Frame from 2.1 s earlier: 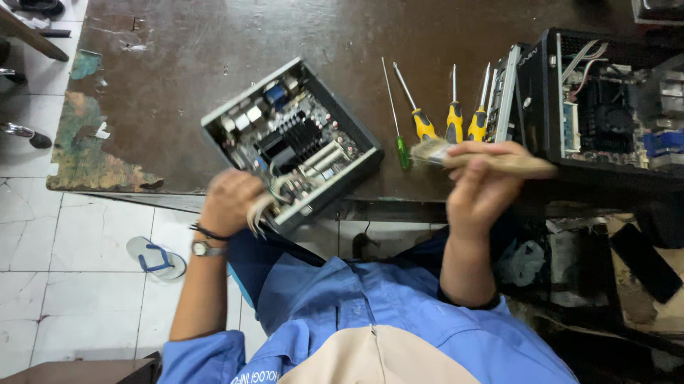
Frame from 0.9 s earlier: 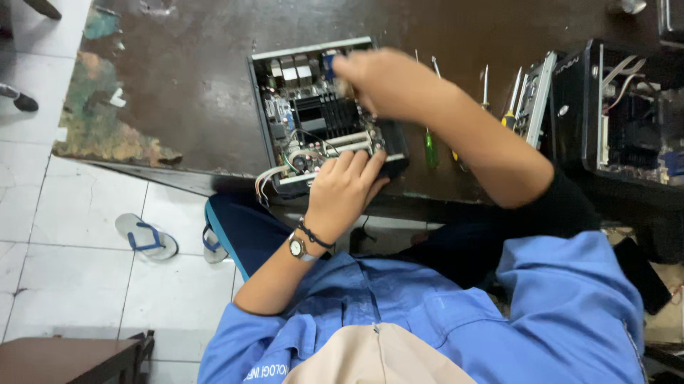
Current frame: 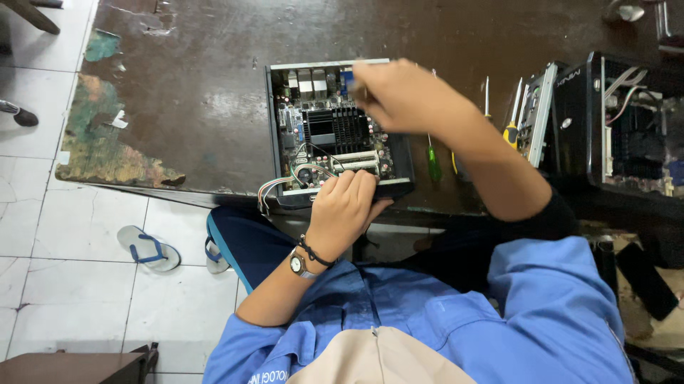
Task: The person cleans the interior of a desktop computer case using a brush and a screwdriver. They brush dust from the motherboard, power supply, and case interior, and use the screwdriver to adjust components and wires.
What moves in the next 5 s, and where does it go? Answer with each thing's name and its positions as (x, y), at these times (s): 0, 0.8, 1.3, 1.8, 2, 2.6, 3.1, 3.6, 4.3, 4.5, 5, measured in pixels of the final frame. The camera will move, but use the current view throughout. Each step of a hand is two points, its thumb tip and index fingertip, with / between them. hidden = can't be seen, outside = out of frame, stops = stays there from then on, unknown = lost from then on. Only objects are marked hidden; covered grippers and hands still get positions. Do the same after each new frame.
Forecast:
small open black computer case: (339, 130) (340, 133) (338, 132) (320, 153) (323, 154) (311, 151) (313, 154) (312, 149) (316, 150) stops
wooden-handled paintbrush: (363, 96) (380, 103) (515, 126) (504, 180) (494, 175) (463, 186) (450, 199) (395, 239) (419, 219) (403, 235) (388, 243)
left hand: (391, 197)/(367, 192) (394, 199)/(370, 191) (383, 205)/(368, 185) (346, 243)/(313, 220) (356, 245)/(322, 216) (298, 216)/(285, 226) (280, 215)/(268, 230) (284, 214)/(271, 226) (290, 215)/(276, 226) stops
right hand: (360, 104)/(368, 88) (367, 111)/(379, 105) (521, 135)/(540, 135) (536, 174)/(516, 174) (524, 177)/(502, 175) (471, 199)/(461, 184) (455, 209)/(448, 201) (405, 263)/(401, 258) (421, 240)/(410, 228) (402, 254)/(398, 246) (401, 262)/(395, 254)

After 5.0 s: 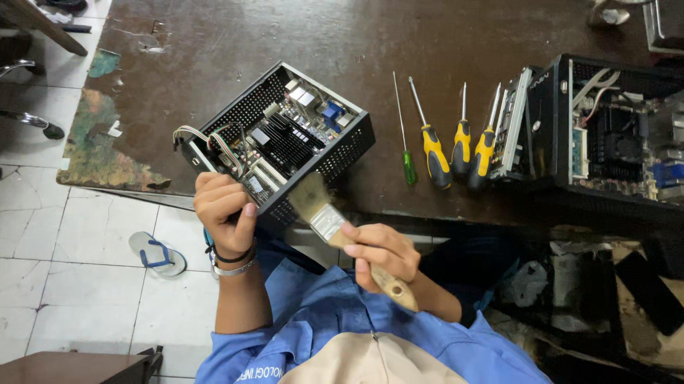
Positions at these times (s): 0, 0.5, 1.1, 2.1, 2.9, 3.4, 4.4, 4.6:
small open black computer case: (281, 144) (280, 152) (280, 156) (297, 157) (320, 165) (320, 166) (318, 151) (314, 139)
wooden-handled paintbrush: (351, 239) (376, 232) (327, 272) (452, 180) (388, 125) (373, 143) (455, 105) (450, 108)
left hand: (253, 210)/(244, 223) (251, 221)/(244, 229) (252, 225)/(244, 232) (300, 231)/(280, 240) (336, 243)/(319, 248) (337, 243)/(320, 247) (316, 226)/(295, 231) (296, 210)/(276, 214)
right hand: (362, 257)/(358, 250) (385, 244)/(378, 238) (330, 290)/(327, 275) (452, 177)/(451, 169) (371, 106)/(383, 132) (358, 129)/(370, 150) (463, 117)/(448, 112) (462, 124)/(444, 118)

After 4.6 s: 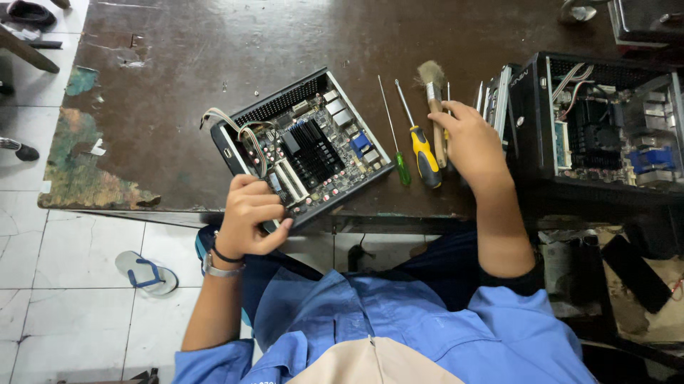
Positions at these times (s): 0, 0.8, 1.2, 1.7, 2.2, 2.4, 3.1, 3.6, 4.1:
small open black computer case: (305, 149) (314, 167) stops
wooden-handled paintbrush: (436, 112) (424, 120) stops
large yellow and black screwdriver: (416, 130) (416, 130) (414, 131) (443, 160) (404, 247) (406, 246) (398, 251) (397, 254) (385, 250)
small metal screw: (255, 87) (253, 87) (221, 80) (241, 214) (308, 239) (305, 237) (301, 231) (306, 241) (298, 242)
left hand: (293, 222)/(272, 228) (255, 94)/(255, 77) (220, 75)/(221, 72) (234, 208)/(231, 208) (305, 237)/(307, 230) (299, 240)/(299, 235) (294, 233)/(298, 228) (303, 242)/(302, 239) (299, 244)/(300, 234)
right hand: (448, 127)/(431, 122) (415, 180)/(417, 157) (415, 176)/(418, 155) (485, 205)/(489, 187) (475, 276)/(473, 258) (474, 271)/(476, 256) (457, 284)/(461, 281) (417, 266)/(435, 261) (398, 265)/(408, 248)

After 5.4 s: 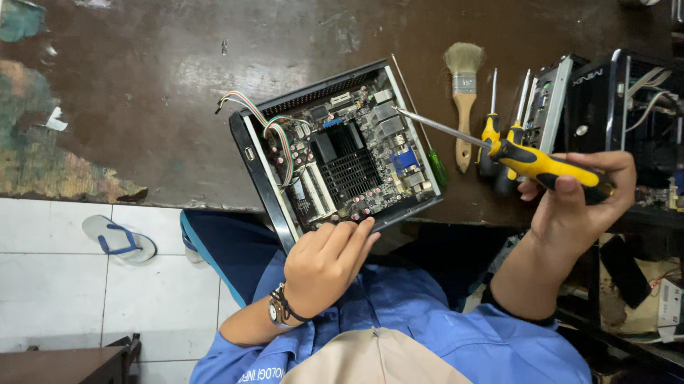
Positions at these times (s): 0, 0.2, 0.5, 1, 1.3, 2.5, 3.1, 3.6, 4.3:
large yellow and black screwdriver: (497, 149) (484, 143) (486, 157) (493, 188) (459, 200) (420, 225) (492, 208) (483, 200) (477, 201)
small metal screw: (397, 109) (380, 108) (383, 125) (386, 168) (352, 201) (322, 232) (399, 203) (396, 199) (393, 204)
left hand: (377, 234)/(370, 220) (377, 233)/(369, 221) (375, 237)/(366, 224) (292, 296)/(288, 281) (322, 289)/(298, 245) (295, 240)/(285, 199) (338, 230)/(372, 167) (333, 230)/(390, 168) (310, 199)/(376, 149)
right hand: (567, 179)/(578, 165) (554, 171)/(565, 156) (556, 182)/(569, 165) (571, 203)/(595, 182) (535, 200)/(538, 181) (490, 225)/(484, 202) (566, 206)/(558, 200) (549, 195)/(532, 191) (538, 194)/(523, 189)

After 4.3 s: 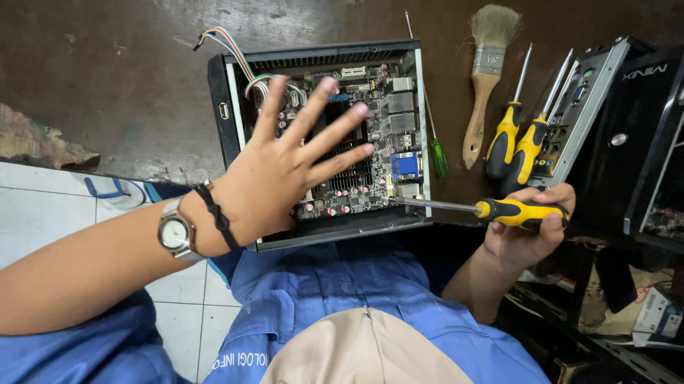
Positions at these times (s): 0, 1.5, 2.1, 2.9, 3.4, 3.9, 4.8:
small open black computer case: (323, 144) (324, 141) (322, 158) (342, 141) (355, 146) (356, 147) (341, 150)
large yellow and black screwdriver: (484, 210) (478, 190) (464, 210) (351, 195) (304, 187) (299, 195) (496, 146)
small metal screw: (391, 199) (392, 145) (352, 190) (267, 207) (241, 189) (239, 190) (389, 124)
left hand: (296, 191)/(377, 147) (288, 214)/(254, 89) (306, 213)/(264, 143) (342, 268)/(346, 247) (342, 272)/(341, 252) (341, 269)/(339, 250) (327, 279)/(324, 267)
right hand: (556, 217)/(540, 204) (541, 220)/(527, 201) (548, 234)/(539, 207) (403, 185)/(418, 162) (339, 191)/(352, 169) (332, 211)/(342, 184) (603, 174)/(608, 154)

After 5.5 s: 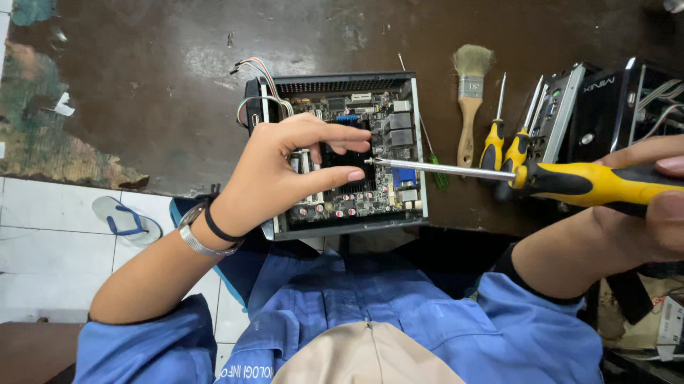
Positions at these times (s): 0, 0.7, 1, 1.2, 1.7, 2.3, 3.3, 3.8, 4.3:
small open black computer case: (339, 156) (339, 156) (339, 156) (339, 156) (351, 146) (342, 146) stops
large yellow and black screwdriver: (520, 177) (531, 175) (515, 143) (506, 100) (395, 72) (314, 41) (445, 69) (442, 65) (438, 65)
small metal screw: (370, 161) (381, 168) (354, 135) (361, 96) (320, 81) hidden (391, 66) stops
left hand: (361, 176)/(367, 142) (374, 177)/(383, 158) (339, 142)/(348, 105) (323, 120)/(304, 53) (284, 117)/(287, 38) (266, 119)/(268, 65) stops
right hand: (679, 177)/(659, 175) outside/(673, 179) (665, 142)/(655, 138) (649, 87)/(641, 78) (455, 43)/(469, 35) (336, 38)/(349, 22) (478, 75)/(501, 40) (475, 64)/(495, 37) (469, 62)/(490, 36)

